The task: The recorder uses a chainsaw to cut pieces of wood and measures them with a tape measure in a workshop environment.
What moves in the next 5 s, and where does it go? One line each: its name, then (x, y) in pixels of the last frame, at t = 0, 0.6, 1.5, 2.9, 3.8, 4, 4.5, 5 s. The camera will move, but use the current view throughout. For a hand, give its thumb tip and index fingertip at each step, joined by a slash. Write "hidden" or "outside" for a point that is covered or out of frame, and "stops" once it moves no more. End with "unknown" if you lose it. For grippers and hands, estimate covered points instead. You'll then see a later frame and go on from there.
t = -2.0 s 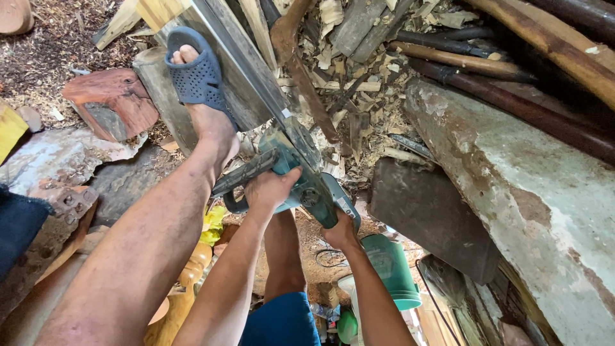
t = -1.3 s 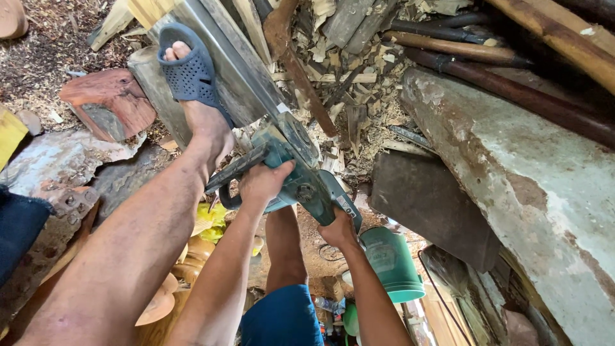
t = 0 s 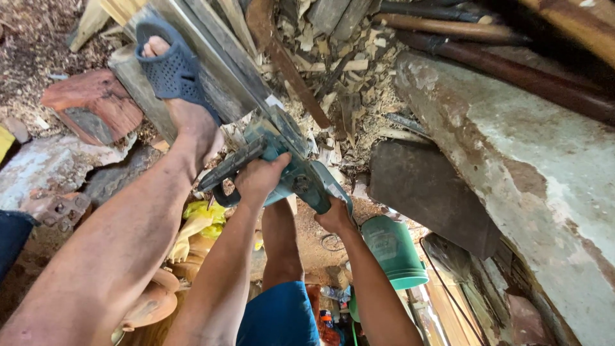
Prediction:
left hand: (289, 157)/(265, 166) (290, 154)/(271, 163) (286, 154)/(262, 156) (290, 155)/(270, 153) (293, 158)/(268, 159) (295, 165)/(278, 163) stops
right hand: (318, 216)/(320, 202) (315, 209)/(319, 193) (316, 216)/(320, 201) (312, 206)/(315, 191) (312, 204)/(316, 188) (311, 204)/(318, 185) (318, 197)/(319, 178) (317, 195)/(317, 180)

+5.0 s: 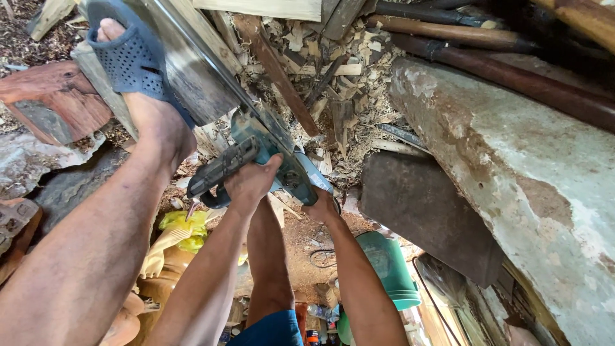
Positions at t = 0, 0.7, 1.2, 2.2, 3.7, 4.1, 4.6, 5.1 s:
teal electric chainsaw: (272, 154) (275, 177) (288, 168) (303, 128) (299, 117) stops
grey split log piece: (190, 69) (190, 69) (190, 69) (190, 69) (185, 107) (181, 109) (181, 119) (188, 131)
wooden-handled axe with long rusty blade: (258, 43) (261, 46) outside (452, 51) (449, 33) stops
left hand: (280, 156)/(261, 168) (286, 198)/(273, 185) (254, 185)/(281, 170) (306, 152)/(290, 160) (156, 136)/(125, 95) (157, 139)/(176, 125) (151, 160)/(176, 140) (177, 170)/(177, 152)
right hand: (305, 209)/(305, 192) (295, 126)/(314, 104) (368, 83)/(365, 67) (572, 145)/(584, 115) (207, 154)/(206, 89) (202, 159)/(191, 92) (207, 145)/(231, 109) (189, 167)/(222, 126)

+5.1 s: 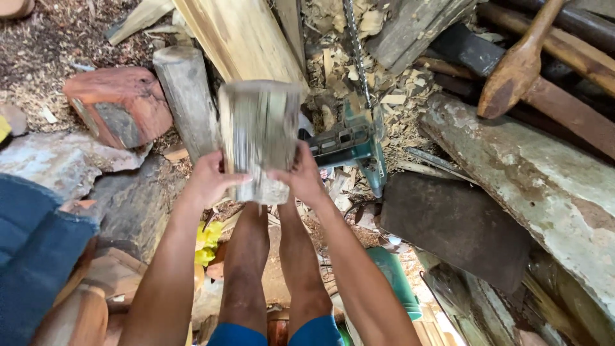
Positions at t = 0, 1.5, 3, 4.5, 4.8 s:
grey split log piece: (259, 141) (273, 138) (276, 120) (269, 97) (270, 77)
left hand: (252, 176)/(243, 160) (279, 184)/(244, 156) (277, 149)/(227, 104) (268, 104)/(214, 75) (259, 59)/(209, 55)
right hand: (267, 174)/(289, 138) (308, 134)/(303, 127) (303, 112)/(297, 94) (297, 128)/(302, 83) (286, 109)/(306, 66)

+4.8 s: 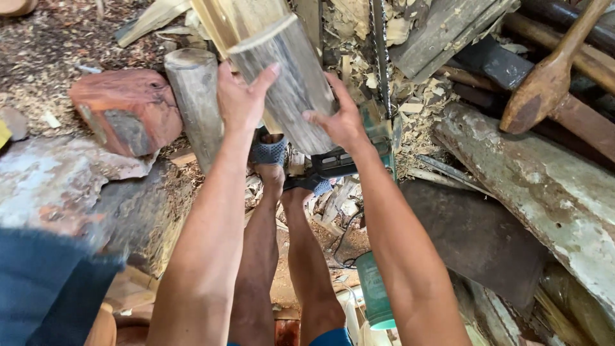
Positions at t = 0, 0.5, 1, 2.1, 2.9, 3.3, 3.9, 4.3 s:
grey split log piece: (285, 85) (283, 81) (280, 90) (296, 110) (257, 109) (270, 126) (295, 114) (269, 77)
left hand: (277, 67)/(223, 60) (272, 57)/(243, 43) (270, 162)/(223, 133) (268, 72)/(276, 69) (263, 114)/(213, 95) (241, 118)/(254, 107) (267, 92)/(278, 87) (289, 125)/(233, 79)
right hand: (302, 119)/(324, 75) (303, 122)/(326, 77) (314, 159)/(336, 116) (315, 207)/(318, 195) (274, 146)/(307, 123) (295, 131)/(302, 102) (338, 98)/(325, 97) (312, 118)/(327, 86)

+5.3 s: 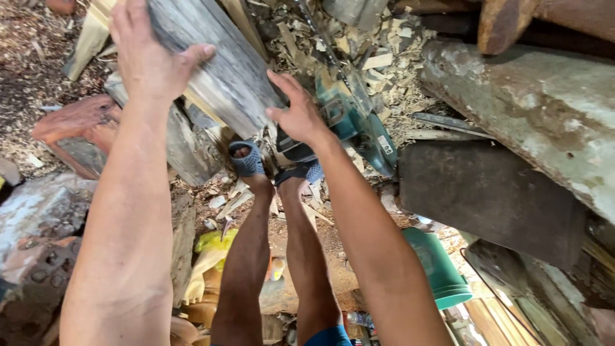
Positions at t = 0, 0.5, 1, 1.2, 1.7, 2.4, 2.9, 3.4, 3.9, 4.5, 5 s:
teal electric chainsaw: (344, 108) (344, 108) (344, 108) (344, 107) (324, 177) (304, 172) (302, 169) (301, 170) (301, 170) (306, 172) (308, 172)
left hand: (210, 55)/outside (293, 181)/(265, 170) (365, 150)/(324, 133) (362, 118)/(328, 114) (352, 194)/(332, 199) (316, 183)/(285, 186) (313, 181)/(284, 184) (310, 178)/(278, 192) (308, 179)/(275, 187) (307, 177)/(268, 181) (308, 175)/(270, 181)
right hand: (270, 114)/(268, 70) (374, 186)/(383, 169) (383, 204)/(386, 193) (373, 203)/(382, 190) (355, 241)/(367, 218) (332, 233)/(337, 219) (334, 230)/(338, 217) (336, 235)/(339, 220) (338, 240)/(340, 221) (342, 245)/(342, 231) (346, 248)/(347, 238)

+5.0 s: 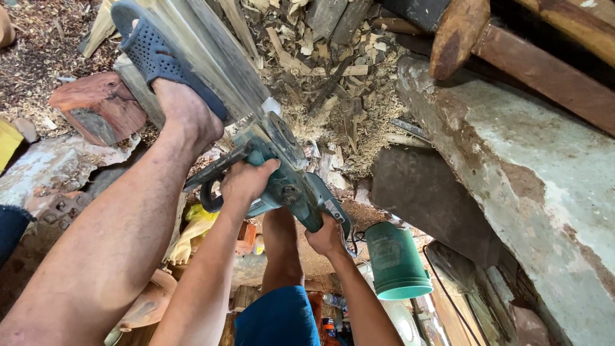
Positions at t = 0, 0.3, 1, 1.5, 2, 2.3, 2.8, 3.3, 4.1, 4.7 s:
teal electric chainsaw: (280, 161) (280, 161) (277, 161) (279, 155) (280, 151) (278, 152) (278, 152) (278, 149) (275, 151) (283, 148)
left hand: (277, 163)/(249, 165) (277, 162)/(248, 166) (276, 159)/(244, 166) (283, 160)/(257, 160) (286, 155)/(263, 153) (282, 156)/(260, 159) (283, 155)/(260, 157) (284, 152)/(261, 155) (279, 153)/(256, 162) (291, 155)/(272, 168)
right hand: (311, 229)/(313, 221) (311, 232)/(315, 220) (312, 236)/(313, 227) (310, 222)/(311, 208) (307, 213)/(309, 197) (310, 223)/(310, 202) (309, 220)/(309, 202) (304, 209)/(305, 192) (299, 211)/(303, 196) (301, 205)/(308, 189)

